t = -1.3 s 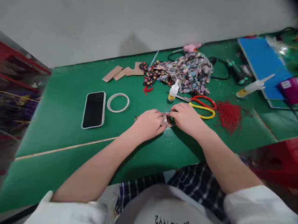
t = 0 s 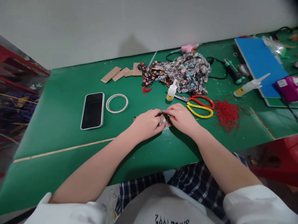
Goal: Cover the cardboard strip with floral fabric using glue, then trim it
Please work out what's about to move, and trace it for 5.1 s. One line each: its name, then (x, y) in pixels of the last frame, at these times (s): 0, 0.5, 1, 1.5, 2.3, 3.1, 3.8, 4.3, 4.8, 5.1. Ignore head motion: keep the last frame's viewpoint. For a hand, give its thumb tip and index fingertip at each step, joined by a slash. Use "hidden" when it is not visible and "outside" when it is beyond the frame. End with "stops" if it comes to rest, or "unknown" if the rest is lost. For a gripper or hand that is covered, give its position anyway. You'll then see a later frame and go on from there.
cardboard strip with floral fabric backing: (164, 120) (164, 120) (164, 120) (160, 120) (161, 120) (152, 121) (153, 122) (151, 122) stops
left hand: (165, 123)/(160, 123) (166, 124)/(161, 124) (166, 124)/(160, 124) (154, 112)/(157, 107) (164, 133)/(161, 115) (153, 132)/(149, 115) (149, 126)/(148, 114) (141, 130)/(140, 110) (160, 148)/(158, 137) (161, 147)/(158, 135)
right hand: (170, 114)/(162, 112) (168, 116)/(164, 117) (167, 118)/(165, 118) (168, 117)/(164, 118) (168, 117)/(165, 118) (164, 118)/(158, 113) (161, 118)/(156, 112) (163, 121)/(158, 110) (158, 125)/(150, 114) (158, 124)/(150, 114)

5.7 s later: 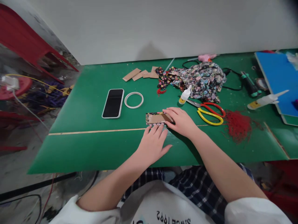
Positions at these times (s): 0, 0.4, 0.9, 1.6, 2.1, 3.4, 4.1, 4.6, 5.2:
cardboard strip with floral fabric backing: (159, 119) (158, 118) (156, 117) (154, 118) (156, 117) (153, 116) (153, 115) (152, 117) (154, 124)
left hand: (171, 144)/(166, 132) (168, 141)/(167, 131) (157, 136)/(157, 129) (174, 149)/(173, 137) (144, 125)/(147, 121) (145, 108)/(146, 102) (143, 111)/(143, 104) (149, 110)/(151, 107) (153, 116)/(156, 110)
right hand: (167, 121)/(163, 111) (166, 120)/(164, 108) (160, 116)/(163, 115) (154, 117)/(155, 109) (155, 119)/(151, 110) (154, 119)/(150, 118) (162, 111)/(163, 106) (161, 110)/(163, 106) (155, 98)/(156, 103)

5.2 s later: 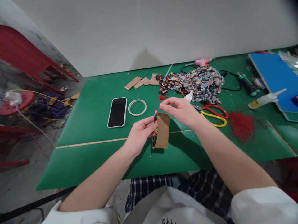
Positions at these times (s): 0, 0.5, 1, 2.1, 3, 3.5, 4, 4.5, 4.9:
cardboard strip with floral fabric backing: (162, 131) (166, 140) (174, 124) (168, 124) (170, 121) stops
small white glue bottle with yellow label: (189, 98) (189, 98) (189, 98) (189, 98) (189, 98) (187, 99) (185, 112) (177, 117) (181, 110)
left hand: (160, 123)/(162, 116) (164, 130)/(164, 117) (169, 115)/(164, 101) (161, 125)/(164, 118) (170, 130)/(170, 121) (173, 131)/(170, 122) (175, 135)/(173, 123) (175, 136)/(172, 124) (175, 138)/(172, 124)
right hand: (161, 106)/(161, 110) (160, 109)/(162, 115) (183, 114)/(166, 118) (169, 119)/(166, 112) (176, 113)/(174, 115) (186, 105)/(192, 92) (180, 110)/(179, 112) (175, 120)/(180, 119) (178, 115)/(177, 107)

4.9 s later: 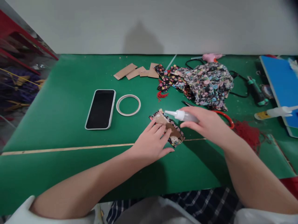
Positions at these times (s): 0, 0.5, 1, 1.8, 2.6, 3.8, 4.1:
small white glue bottle with yellow label: (184, 116) (173, 102) (169, 103) (172, 107) (178, 112) (182, 118) (184, 122)
right hand: (181, 124)/(180, 112) (162, 106)/(169, 101) (161, 107)/(165, 102) (164, 110)/(168, 106) (169, 114)/(171, 111) (174, 122)/(178, 118) (176, 126)/(179, 120)

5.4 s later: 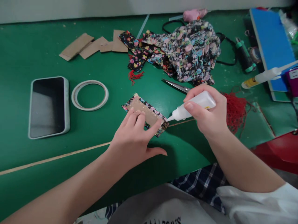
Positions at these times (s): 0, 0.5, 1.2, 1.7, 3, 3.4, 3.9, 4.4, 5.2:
small white glue bottle with yellow label: (193, 106) (187, 93) (184, 97) (188, 94) (188, 93) (187, 94) (185, 94) (179, 98) (177, 99)
left hand: (165, 153)/(161, 120) (161, 142)/(150, 122) (150, 128)/(149, 122) (146, 127)/(147, 121) (155, 153)/(155, 133) (153, 147)/(154, 129) (146, 148)/(146, 124) (150, 148)/(146, 123) (149, 149)/(149, 124)
right hand: (181, 102)/(188, 105) (181, 70)/(189, 76) (164, 97)/(172, 100) (171, 88)/(177, 95) (170, 83)/(173, 94) (168, 85)/(174, 95) (167, 87)/(174, 97) (157, 97)/(167, 102) (156, 100)/(165, 104)

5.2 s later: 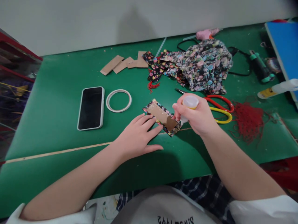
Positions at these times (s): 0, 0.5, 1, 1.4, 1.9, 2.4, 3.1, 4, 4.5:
small white glue bottle with yellow label: (189, 106) (176, 114) (176, 114) (174, 116) (173, 118) (174, 117) (190, 102) (186, 100) (192, 98)
left hand: (162, 148)/(163, 126) (159, 140)/(157, 121) (157, 134)/(156, 122) (154, 130)/(156, 124) (156, 140)/(158, 125) (159, 138)/(163, 118) (155, 133)/(161, 120) stops
right hand: (172, 106)/(178, 109) (170, 117)/(177, 118) (172, 118)/(177, 118) (171, 119)/(176, 120) (172, 122)/(174, 122) (169, 121)/(174, 121) (191, 90)/(182, 90) (176, 106)/(181, 95) (201, 88)/(181, 87)

